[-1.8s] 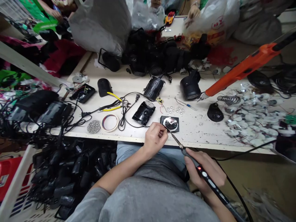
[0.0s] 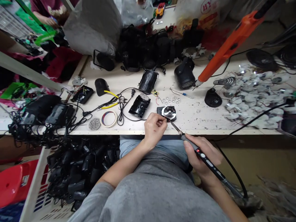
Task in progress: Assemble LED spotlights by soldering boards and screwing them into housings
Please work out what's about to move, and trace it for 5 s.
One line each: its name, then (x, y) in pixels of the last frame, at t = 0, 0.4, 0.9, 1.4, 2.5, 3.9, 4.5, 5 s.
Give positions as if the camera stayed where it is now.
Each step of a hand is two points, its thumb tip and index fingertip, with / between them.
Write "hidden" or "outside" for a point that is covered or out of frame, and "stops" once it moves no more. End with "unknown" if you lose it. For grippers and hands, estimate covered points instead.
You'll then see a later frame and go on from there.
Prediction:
black soldering iron: (202, 155) (200, 151) (194, 145) (194, 145) (197, 152) (248, 87) (235, 85) (235, 85)
left hand: (164, 120)/(166, 121) (165, 120)/(167, 122) (163, 121)/(167, 122) (164, 121)/(167, 122) (164, 121)/(167, 123) (165, 123)/(164, 121) (139, 116)/(140, 117) (145, 119)/(133, 105)
right hand: (186, 139)/(185, 135) (185, 136)/(183, 132) (182, 134)/(180, 129) (182, 133)/(180, 129) (185, 139)/(182, 134) (217, 91)/(225, 96) (172, 122)/(170, 122) (179, 117)/(176, 116)

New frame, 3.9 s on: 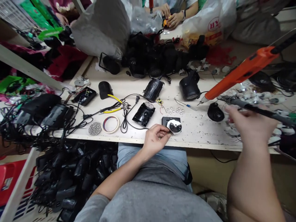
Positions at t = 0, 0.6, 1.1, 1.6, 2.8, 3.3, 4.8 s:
black soldering iron: (254, 109) (222, 98) stops
round LED module with wires: (174, 126) (176, 127) (177, 123) (146, 111) stops
left hand: (170, 135)/(169, 132) (144, 125)/(145, 127) (150, 128)/(138, 113) (142, 125)/(134, 112) (144, 124)/(135, 110) (147, 123)/(135, 108) (150, 121)/(134, 110)
right hand: (223, 108)/(230, 113) (176, 134)/(175, 134) (184, 129)/(181, 128) (148, 113)/(155, 114) (149, 114)/(152, 114) (150, 114)/(153, 114) (151, 112)/(151, 113)

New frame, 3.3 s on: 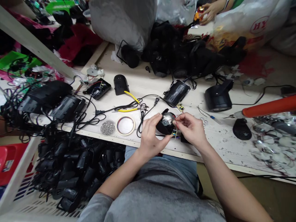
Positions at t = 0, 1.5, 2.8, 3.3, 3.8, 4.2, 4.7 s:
black housing half with lens: (164, 124) (164, 122) (165, 119) stops
flat black plastic plate: (184, 138) (184, 138) (184, 138) (193, 136) (198, 136) stops
left hand: (171, 132)/(163, 115) (175, 131)/(160, 116) (160, 125)/(164, 117) (161, 130)/(161, 115) (159, 131)/(162, 124) (158, 129)/(160, 123) (159, 129)/(162, 125)
right hand: (173, 121)/(176, 121) (175, 119)/(174, 121) (171, 119)/(168, 121) (175, 135)/(179, 125) (172, 130)/(165, 126) (166, 125)/(161, 125) (167, 125)/(162, 125)

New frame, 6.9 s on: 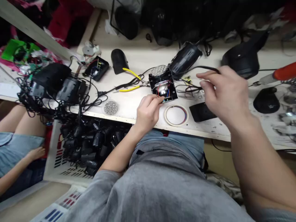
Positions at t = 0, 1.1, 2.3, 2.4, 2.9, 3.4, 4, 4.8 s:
round LED module with wires: (163, 88) (158, 81) (159, 100) (158, 100) (157, 99) (159, 100) stops
black housing half with lens: (163, 84) (157, 78) (158, 97) stops
black power cord with plug: (192, 88) (190, 99) (216, 159) (208, 158) (182, 141) (184, 139) (179, 132) (174, 135)
left hand: (161, 105)/(164, 101) (154, 99)/(160, 95) (155, 112)/(160, 108) (154, 112)/(162, 107) (156, 110)/(162, 104) stops
right hand: (200, 85)/(194, 80) (151, 120)/(148, 123) (200, 122)/(217, 130) (188, 130)/(201, 137) (173, 102)/(180, 89) (174, 105)/(171, 105) (167, 105)/(169, 107) (168, 110)/(166, 107)

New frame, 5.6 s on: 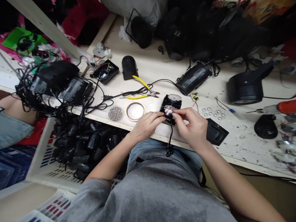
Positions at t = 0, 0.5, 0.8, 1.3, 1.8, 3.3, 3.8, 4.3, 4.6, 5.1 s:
black housing half with lens: (171, 109) (170, 109) (170, 109) (172, 107) (170, 109) (167, 114) (172, 110) (170, 109) (169, 110) (171, 111)
black housing cover half: (194, 78) (194, 78) (194, 78) (194, 78) (192, 77) (178, 103) (194, 98) (193, 103) stops
left hand: (159, 121)/(167, 117) (157, 120)/(168, 118) (161, 121)/(167, 116) (160, 121)/(170, 117) (157, 121)/(169, 115) (163, 121)/(162, 109) (171, 127)/(180, 119) (172, 126)/(171, 118) (173, 125)/(169, 120) (170, 124)/(171, 119)
right hand: (175, 113)/(173, 113) (176, 120)/(169, 116) (172, 120)/(168, 120) (170, 123)/(167, 122) (180, 92)/(197, 63) (177, 119)/(181, 92) (189, 111)/(199, 85) (187, 116)/(197, 91) stops

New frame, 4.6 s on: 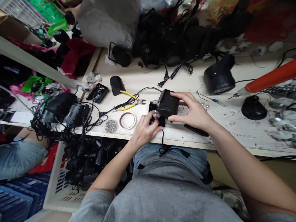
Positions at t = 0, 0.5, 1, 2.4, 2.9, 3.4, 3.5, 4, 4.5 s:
black housing cover half: (168, 104) (169, 104) (169, 105) (165, 103) (156, 109) (157, 113) stops
left hand: (162, 126)/(158, 122) (158, 126)/(158, 121) (158, 126)/(160, 123) (156, 126)/(155, 121) (155, 127)/(142, 113) (158, 127)/(147, 111) (156, 127)/(148, 111) (157, 126)/(150, 111) (158, 125)/(150, 111)
right hand: (167, 118)/(169, 94) (168, 117)/(170, 93) (168, 118)/(171, 94) (160, 116)/(166, 92) (154, 126)/(156, 101) (158, 128)/(156, 105) (158, 127)/(155, 106) stops

